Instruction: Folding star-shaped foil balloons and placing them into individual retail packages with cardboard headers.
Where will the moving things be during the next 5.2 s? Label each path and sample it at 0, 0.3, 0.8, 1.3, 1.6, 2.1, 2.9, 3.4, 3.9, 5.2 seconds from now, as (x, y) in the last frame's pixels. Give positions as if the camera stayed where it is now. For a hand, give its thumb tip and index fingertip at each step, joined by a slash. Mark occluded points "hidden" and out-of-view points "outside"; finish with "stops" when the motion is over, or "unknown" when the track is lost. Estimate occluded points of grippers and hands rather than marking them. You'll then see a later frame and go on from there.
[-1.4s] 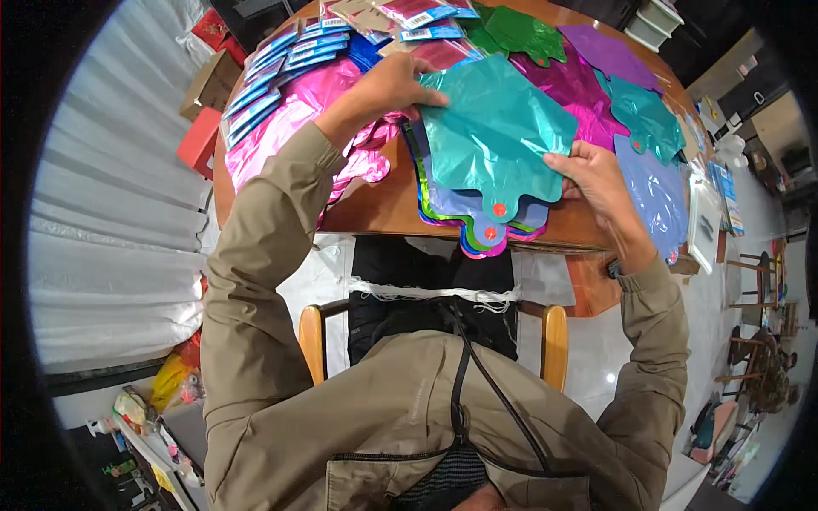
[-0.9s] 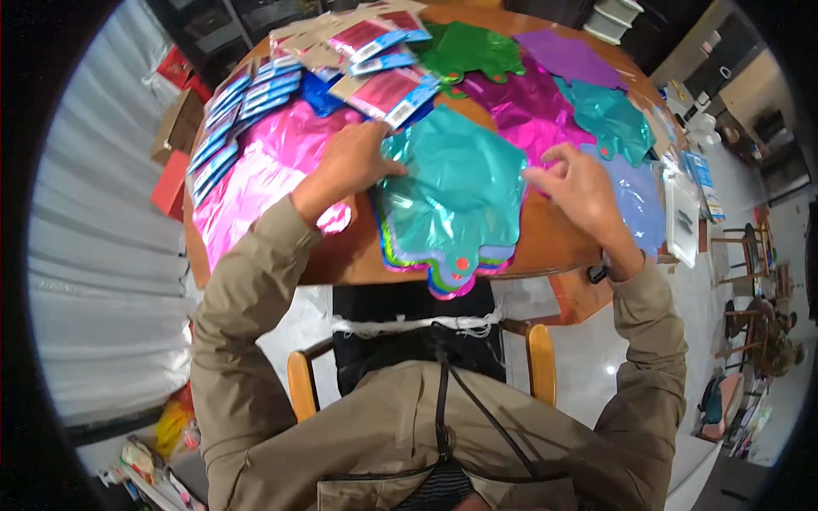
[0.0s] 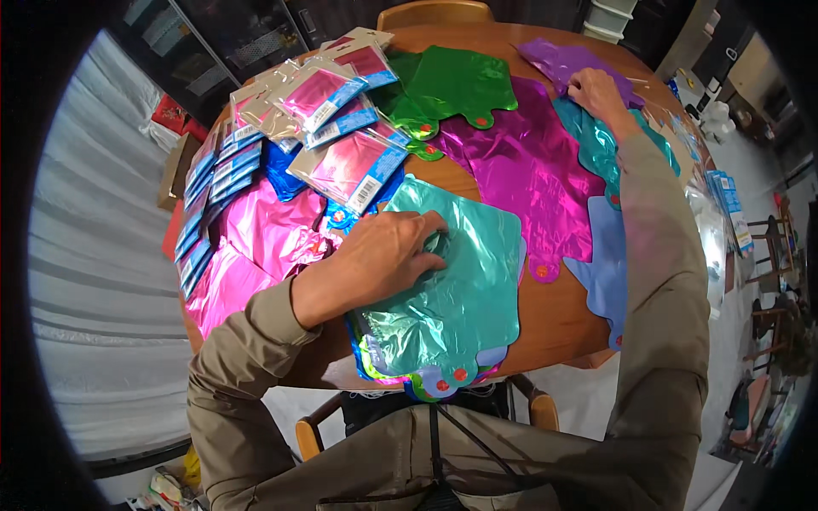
purple foil balloon: (569, 64) (556, 67) (561, 64) (563, 61) (567, 53) (603, 47) (402, 279) (428, 319) (430, 289) (419, 351)
left hand: (432, 261)/(435, 235) (432, 264)/(430, 236) (430, 262)/(431, 235) (429, 264)/(434, 232) (428, 265)/(434, 232) (434, 264)/(441, 229) (365, 247)/(367, 218) (354, 282)/(358, 284) (366, 255)/(352, 246) (424, 376)/(431, 366)
right hand: (572, 87)/(574, 83) (575, 84)/(574, 79) (561, 89)/(562, 81) (557, 82)/(564, 79) (572, 63)/(580, 60) (626, 27)/(628, 27) (521, 275)/(537, 203) (535, 282)/(541, 277) (502, 262)/(526, 258) (505, 362)/(501, 354)

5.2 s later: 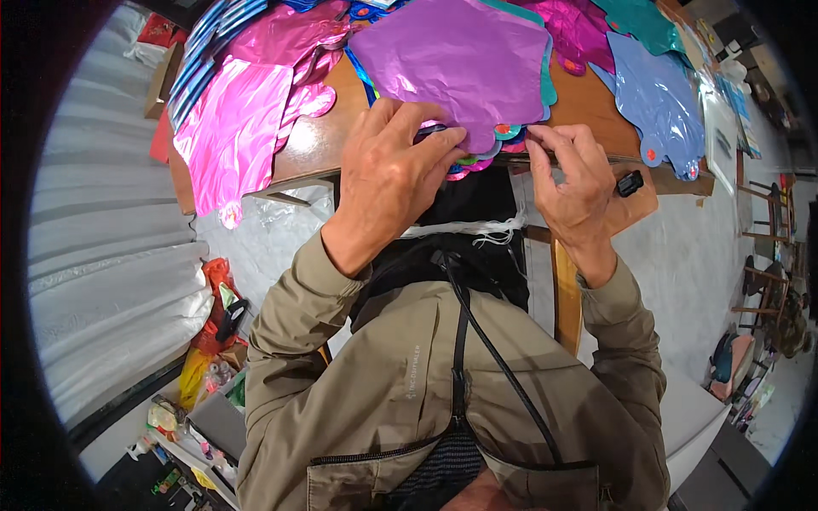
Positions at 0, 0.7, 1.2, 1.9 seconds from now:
teal foil balloon: (547, 79) (511, 96) (515, 100) (492, 110)
purple foil balloon: (458, 64) (451, 44) (448, 48) (444, 50)
left hand: (447, 149)/(458, 129) (438, 102)/(433, 100) (442, 103)/(434, 98) (440, 105)/(431, 107)
right hand: (536, 147)/(534, 129) (517, 141)/(517, 125) (511, 140)/(511, 126) (509, 134)/(505, 123)

